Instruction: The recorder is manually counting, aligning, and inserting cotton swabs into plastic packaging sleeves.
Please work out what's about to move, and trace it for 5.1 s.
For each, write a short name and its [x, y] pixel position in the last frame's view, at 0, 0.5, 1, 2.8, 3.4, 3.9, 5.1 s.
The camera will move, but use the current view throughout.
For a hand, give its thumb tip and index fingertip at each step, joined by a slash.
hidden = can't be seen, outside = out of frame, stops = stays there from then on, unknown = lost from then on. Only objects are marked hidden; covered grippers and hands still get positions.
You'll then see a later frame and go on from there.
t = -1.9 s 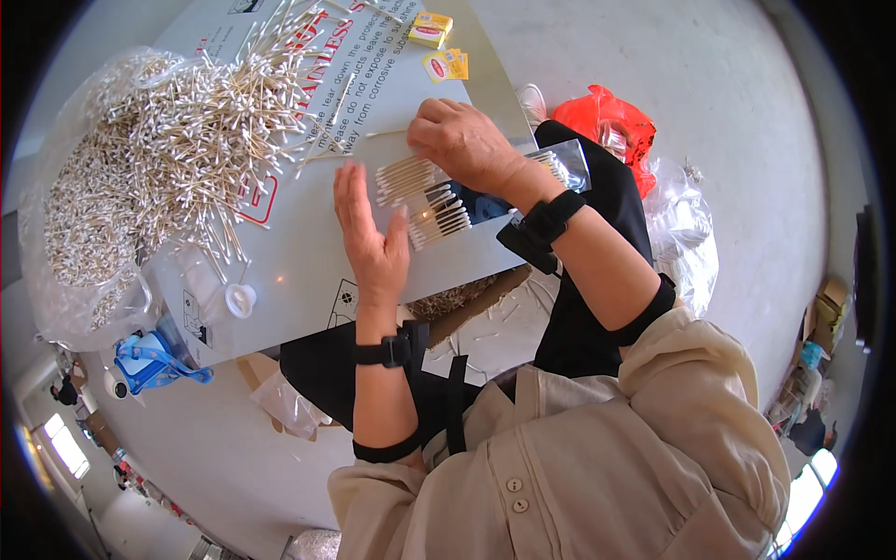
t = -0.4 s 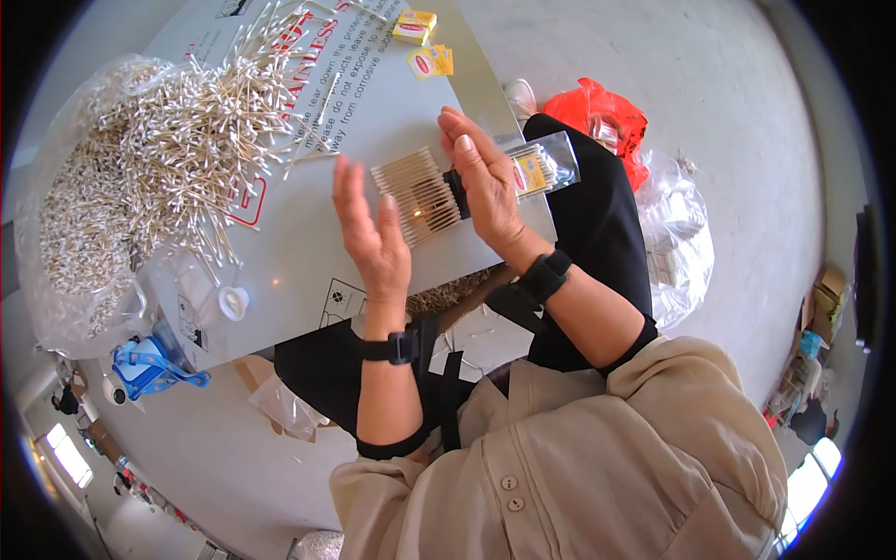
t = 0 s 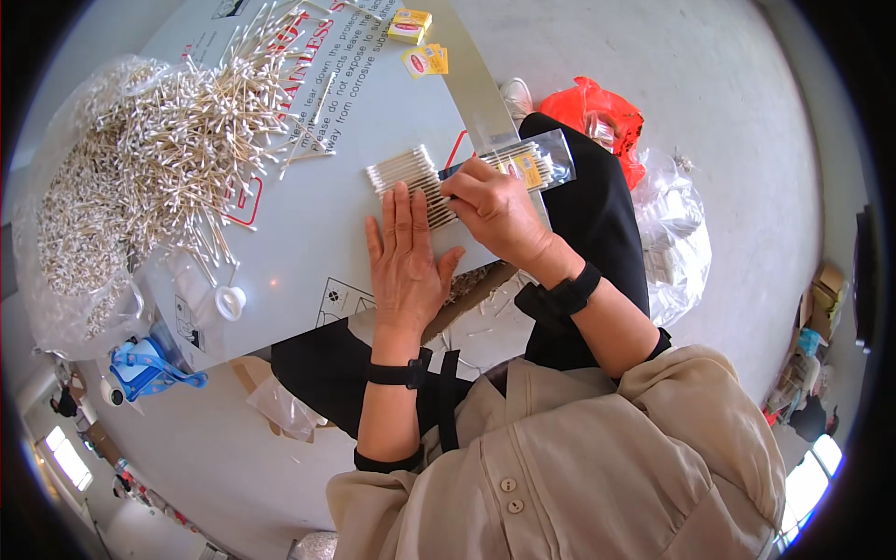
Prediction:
left hand: [455, 247]/[418, 190] [459, 242]/[418, 187] [409, 179]/[389, 134] [414, 240]/[364, 194] [435, 247]/[370, 196] [454, 251]/[410, 196] [449, 250]/[408, 196]
right hand: [454, 199]/[450, 192] [453, 182]/[461, 188] [458, 166]/[458, 155] [469, 196]/[467, 196] [459, 213]/[465, 205] [459, 216]/[461, 207] [457, 216]/[457, 200]

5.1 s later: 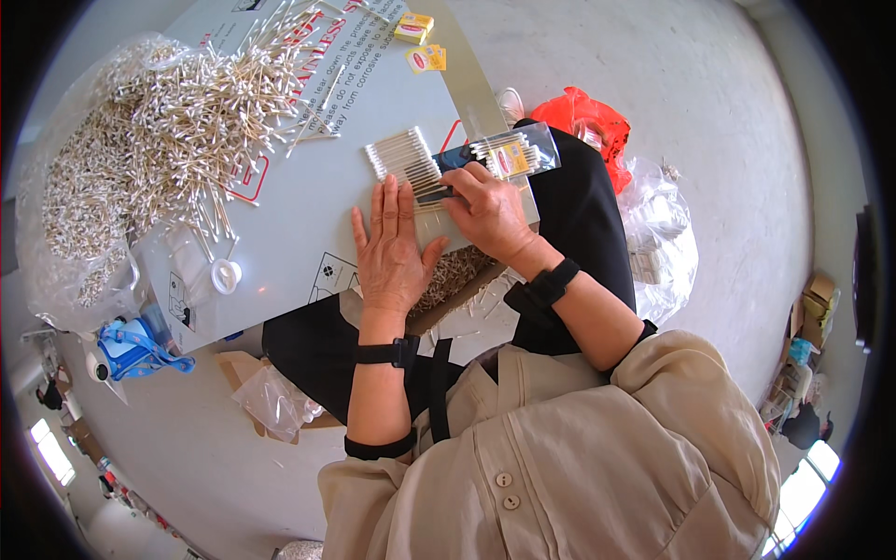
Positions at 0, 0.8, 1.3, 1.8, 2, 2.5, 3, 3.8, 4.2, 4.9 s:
row of cotton swabs: [416, 176] [417, 179] [420, 186] [423, 190] [425, 193] [425, 195] [429, 195] [425, 196] [422, 194] [440, 180]
right hand: [448, 202]/[449, 186] [448, 202]/[448, 189] [448, 187]/[446, 173] [444, 185]/[444, 179] [442, 178]/[441, 175] [438, 180]/[439, 177] [432, 159]/[433, 158] [438, 190]/[429, 174] [453, 216]/[429, 189] [493, 193]/[508, 129]

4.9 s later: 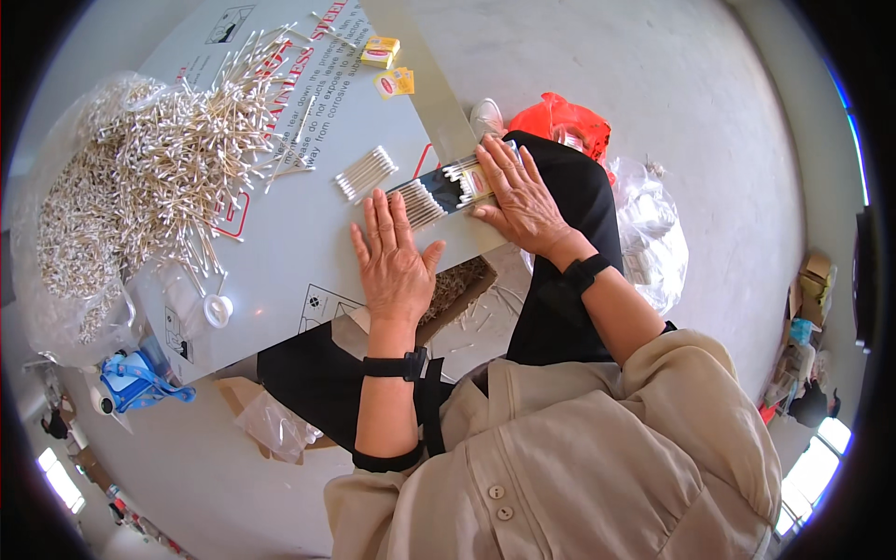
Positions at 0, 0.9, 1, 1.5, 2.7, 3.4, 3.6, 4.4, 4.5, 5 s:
row of cotton swabs: [416, 204] [438, 189] [439, 189] [463, 181] hidden hidden hidden hidden hidden hidden
left hand: [440, 238]/[392, 194] [417, 190]/[385, 156] [417, 191]/[385, 158] [453, 177]/[419, 147] [287, 197]/[276, 174] [338, 163]/[334, 159] [340, 163]/[337, 157] [307, 180]/[311, 169] [309, 188]/[311, 178] [336, 162]/[330, 155]
right hand: [469, 214]/[480, 147] [512, 139]/[495, 126] [499, 144]/[483, 130] [491, 148]/[469, 140] [387, 178]/[375, 146] [388, 173]/[376, 161] [395, 170]/[384, 155] stops

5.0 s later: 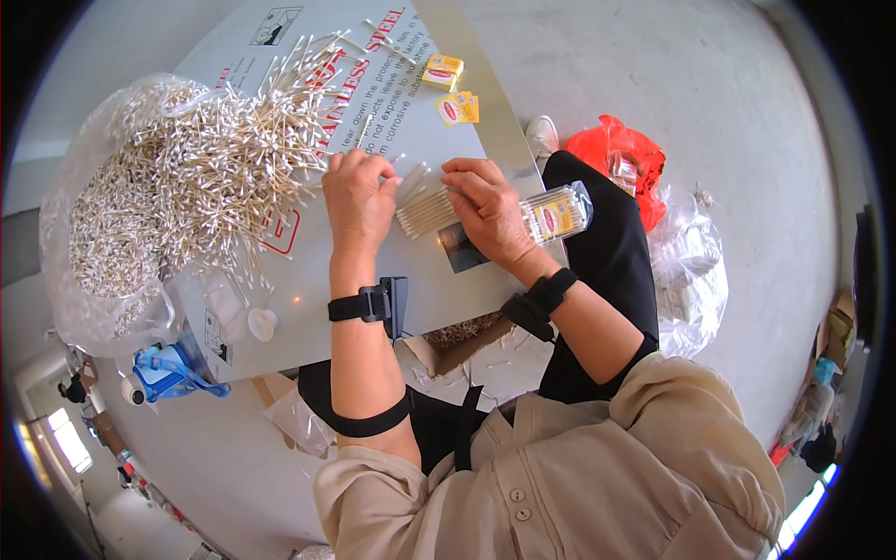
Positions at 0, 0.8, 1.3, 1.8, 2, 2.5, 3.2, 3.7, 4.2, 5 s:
row of cotton swabs: [427, 211] [423, 213] [425, 212] [420, 206] [415, 209] [439, 251] [443, 252] [440, 252] [445, 250] [446, 246]
left hand: [391, 182]/[385, 176] [364, 183]/[361, 181] [360, 159]/[357, 156] [360, 191]/[353, 168] [359, 189]/[358, 163] [395, 222]/[400, 196] [322, 185]/[319, 182] [388, 197]/[384, 195] [363, 226]/[358, 204] [399, 213]/[392, 181]
right hand: [455, 195]/[447, 181] [454, 192]/[447, 181] [454, 191]/[448, 181] [437, 158]/[427, 138] [419, 160]/[408, 142] [449, 212]/[436, 190] [465, 214]/[457, 197] [465, 212]/[453, 195] [470, 205]/[455, 186] [467, 209]/[451, 183]

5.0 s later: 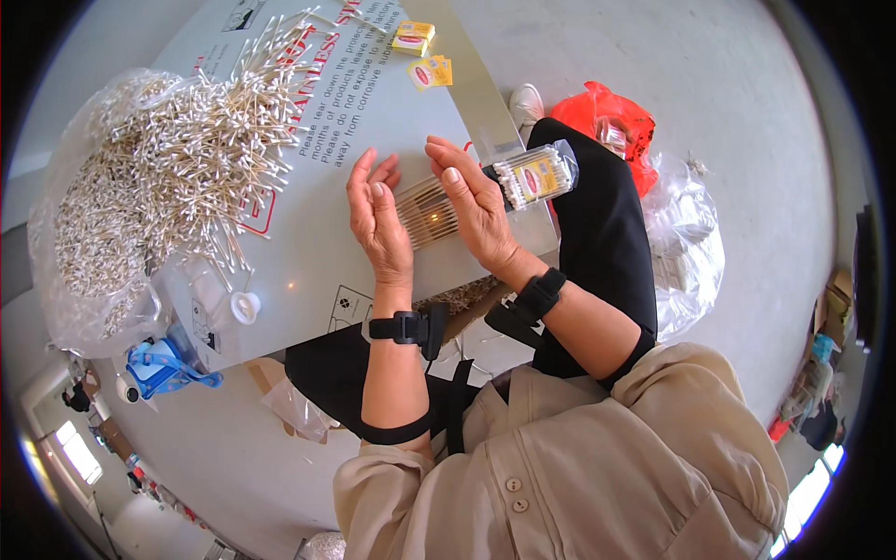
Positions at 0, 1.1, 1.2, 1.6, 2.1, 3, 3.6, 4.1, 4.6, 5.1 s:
left hand: [375, 180]/[369, 150] [449, 247]/[396, 193] [461, 255]/[411, 195] unknown
right hand: [446, 173]/[429, 148] [467, 189]/[460, 170] [471, 199]/[466, 183] [469, 223]/[466, 218] [464, 218]/[465, 213] [464, 213]/[459, 202] [459, 209]/[455, 196] [454, 197]/[447, 183] [428, 146]/[432, 145] [470, 232]/[445, 195]

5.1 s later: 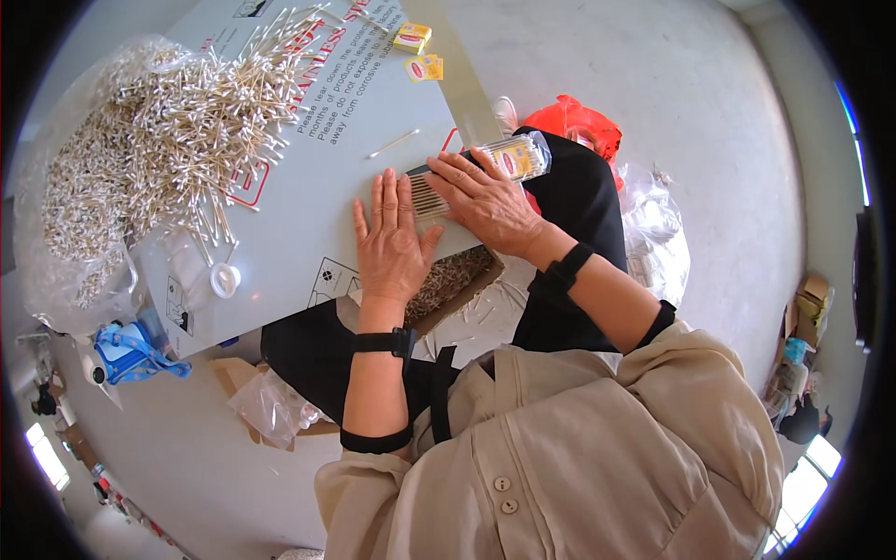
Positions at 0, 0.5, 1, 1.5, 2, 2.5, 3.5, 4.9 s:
row of cotton swabs: [424, 195] [426, 191] [443, 180] [471, 172] [474, 171] [478, 170] [488, 164] hidden
single cotton swab: [393, 143] [393, 143] [393, 143] [393, 143] [393, 143] [393, 143] [393, 143] [401, 195]

